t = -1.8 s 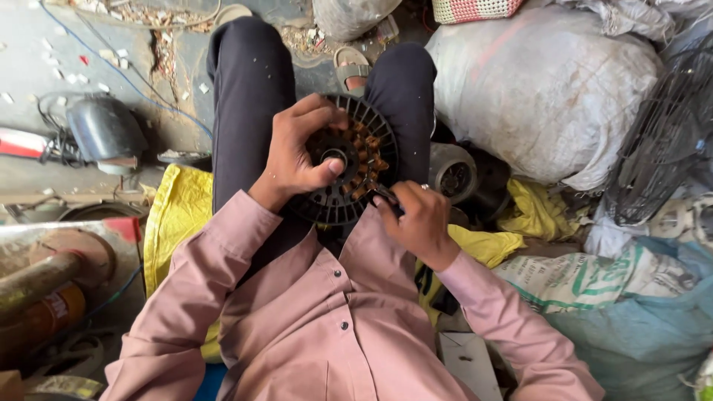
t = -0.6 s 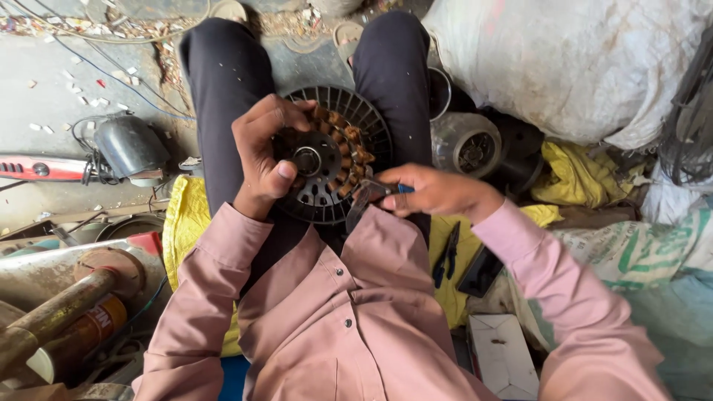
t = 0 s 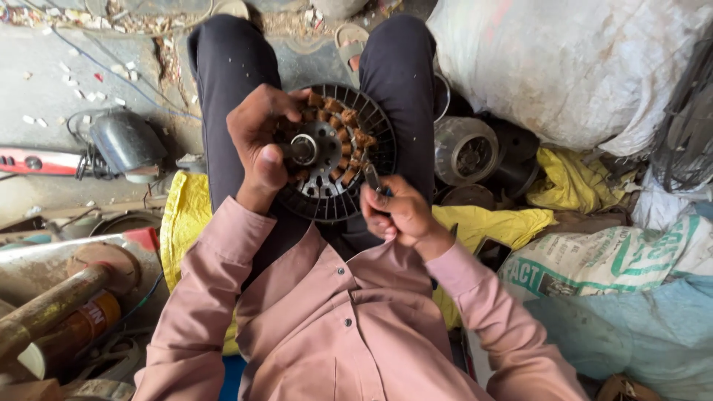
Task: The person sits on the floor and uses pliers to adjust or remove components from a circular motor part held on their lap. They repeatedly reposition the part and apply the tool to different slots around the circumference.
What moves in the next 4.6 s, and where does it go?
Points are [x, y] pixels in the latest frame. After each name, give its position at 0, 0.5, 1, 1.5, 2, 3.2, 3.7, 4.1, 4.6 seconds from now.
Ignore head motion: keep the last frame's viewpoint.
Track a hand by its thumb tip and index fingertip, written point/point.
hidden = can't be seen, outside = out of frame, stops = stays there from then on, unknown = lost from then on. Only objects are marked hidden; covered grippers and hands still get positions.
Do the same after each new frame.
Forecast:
round black motor part with copper coils: [329, 150] [322, 157] [325, 154] [323, 153] [304, 159] [298, 164] [297, 160] [297, 168] [291, 162]
short-jawed cutting pliers with blue grip: [375, 183] [368, 177] [374, 188] [418, 190] [389, 186] [389, 185] [390, 179] [400, 178] [416, 162]
left hand: [276, 153]/[299, 122] [295, 158]/[300, 126] [292, 156]/[296, 126] [321, 146]/[299, 125] [344, 159]/[326, 95] [342, 157]/[321, 116] [342, 158]/[321, 121] [316, 137]/[309, 111] [330, 155]/[309, 120]
right hand: [374, 193]/[376, 216] [380, 199]/[374, 170] [397, 206]/[373, 189] [437, 206]/[424, 206] [396, 200]/[399, 207] [380, 181]/[396, 183] [391, 188]/[392, 182] [408, 202]/[382, 183] [426, 198]/[416, 185]

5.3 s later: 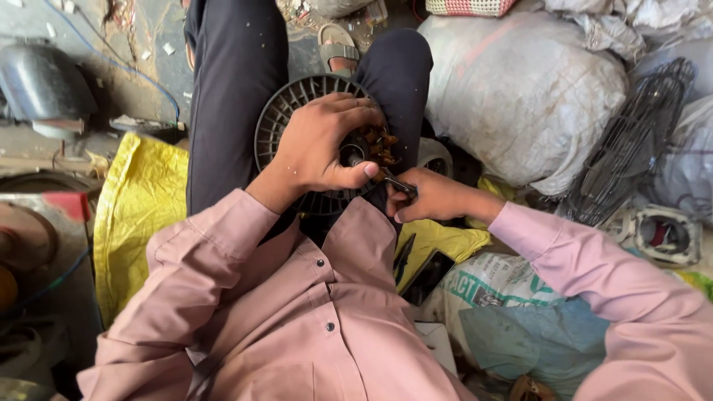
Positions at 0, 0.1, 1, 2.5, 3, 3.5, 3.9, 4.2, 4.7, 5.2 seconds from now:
round black motor part with copper coils: [322, 145] [323, 140] [339, 180] [321, 152] [315, 152] [312, 154] [300, 156] [304, 153] [316, 154] [325, 156]
short-jawed cutting pliers with blue grip: [399, 186] [398, 182] [415, 216] [406, 189] [419, 187] [425, 185] [419, 192] [403, 184] [393, 200] [398, 186]
left hand: [375, 167]/[374, 114] [380, 166]/[375, 111] [377, 149]/[383, 120] [373, 166]/[364, 125] [370, 169]/[362, 125] [362, 168]/[359, 127] [362, 183]/[353, 124] [367, 184]/[355, 125] [350, 161]/[357, 118] [361, 164]/[357, 116]
right hand: [398, 220]/[411, 201] [387, 220]/[412, 199] [403, 243]/[419, 237] [416, 203]/[415, 193] [444, 207]/[421, 198] [443, 204]/[413, 208] [413, 191]/[416, 197] [387, 186]/[396, 185] [397, 218]/[372, 201] [401, 221]/[384, 207]

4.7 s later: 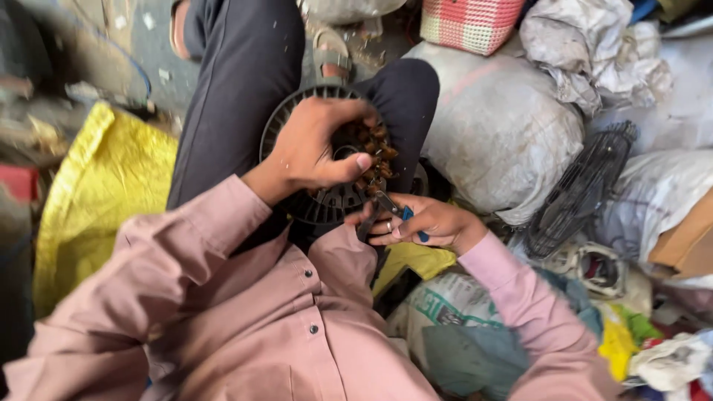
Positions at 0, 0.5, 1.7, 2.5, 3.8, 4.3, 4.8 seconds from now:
round black motor part with copper coils: [326, 154] [337, 156] [363, 170] [377, 174] [359, 174] [378, 163] [378, 163]
short-jawed cutting pliers with blue grip: [390, 211] [394, 197] [380, 208] [389, 261] hidden hidden hidden
left hand: [366, 165]/[370, 122] [379, 170]/[372, 120] [396, 178]/[374, 131] [354, 126]/[356, 78] [119, 137]/[228, 97] [103, 95]/[216, 13] [112, 106]/[214, 5]
right hand: [394, 229]/[367, 210] [395, 233]/[377, 217] [385, 218]/[393, 216] [386, 266]/[392, 257] [337, 213]/[369, 114] [435, 142]/[437, 111] [344, 59]/[337, 47]

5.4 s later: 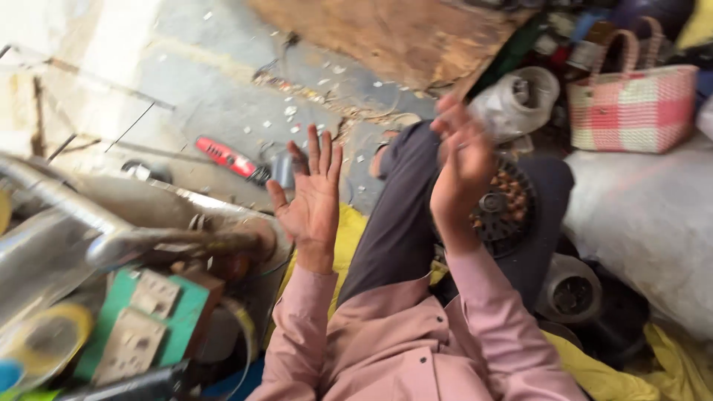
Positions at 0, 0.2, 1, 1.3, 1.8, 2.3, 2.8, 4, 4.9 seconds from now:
round black motor part with copper coils: [492, 204] [492, 204] [492, 204] [492, 204] [492, 204] [492, 204] [461, 198] [432, 196] [426, 194]
needle-nose pliers with blue-black handles: [516, 367] [516, 367] [516, 367] [516, 367] [516, 367] [471, 352] [489, 370] [469, 253] [452, 247]
left hand: [265, 178]/[287, 143] [233, 192]/[254, 152] [286, 199]/[321, 157] [361, 194]/[365, 169] [365, 177]/[367, 143] [448, 198]/[440, 154] [468, 195]/[456, 165] [447, 172]/[447, 169] [448, 175]/[442, 170]
right hand: [440, 141]/[438, 133] [370, 139]/[370, 124] [446, 192]/[423, 225] [443, 232]/[434, 217] [521, 315]/[498, 284] [460, 358]/[475, 356] [481, 376]/[477, 382] [474, 266]/[478, 257] [453, 261]/[457, 254]

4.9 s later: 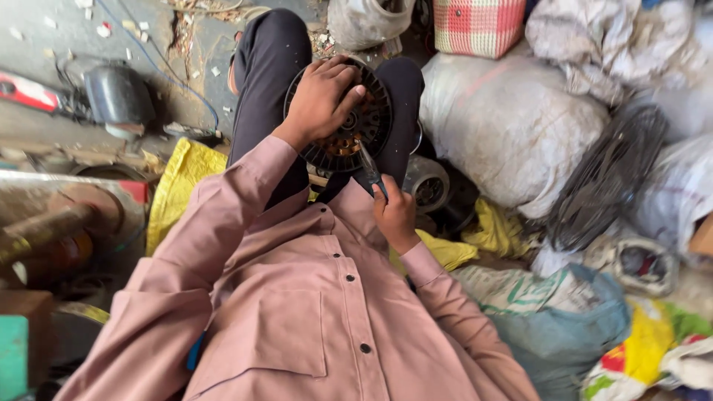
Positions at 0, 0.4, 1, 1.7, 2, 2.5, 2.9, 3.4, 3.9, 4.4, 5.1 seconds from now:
needle-nose pliers with blue-black handles: [372, 172] [371, 169] [366, 168] [377, 181] [418, 199] [428, 198] [390, 202] [389, 185] [388, 177] [380, 163] [374, 160]
small copper wire coil: hidden hidden hidden [366, 151] [418, 164] hidden hidden hidden hidden hidden hidden
left hand: [362, 87]/[353, 79] [361, 83]/[355, 75] [356, 78]/[353, 71] [351, 80]/[347, 78] [346, 82]/[344, 78] [338, 94]/[331, 76] [384, 88]/[388, 74] [384, 87]/[384, 82] [383, 87]/[384, 80] [378, 80]/[378, 75] [376, 81]/[373, 70]
right hand: [374, 185]/[377, 176] [368, 196]/[373, 169] [369, 194]/[368, 163] [381, 216]/[371, 190] [420, 231]/[418, 201] [431, 209]/[422, 190] [409, 237]/[380, 207] [405, 216]/[379, 192] [411, 204]/[384, 185] [392, 183]/[390, 157] [371, 189]/[370, 172]

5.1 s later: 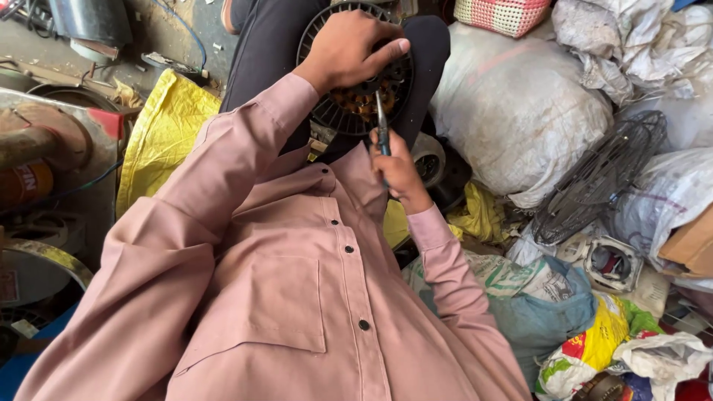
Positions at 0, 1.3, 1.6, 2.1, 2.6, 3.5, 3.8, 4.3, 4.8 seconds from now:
round black motor part with copper coils: [355, 69] hidden [357, 74] [353, 75] [354, 76] [342, 74] [342, 78] [338, 77] [333, 78]
needle-nose pliers with blue-black handles: [382, 129] [382, 170] [383, 163] [390, 152] [383, 137] [380, 133] [381, 134] [380, 133] [373, 127]
right hand: [372, 159]/[374, 142] [390, 205]/[374, 175] [387, 196]/[370, 167] [401, 181]/[382, 156] [381, 159]/[380, 144] [379, 161]/[377, 147] [385, 156]/[386, 125] [382, 163]/[382, 147] [377, 150]/[379, 134]

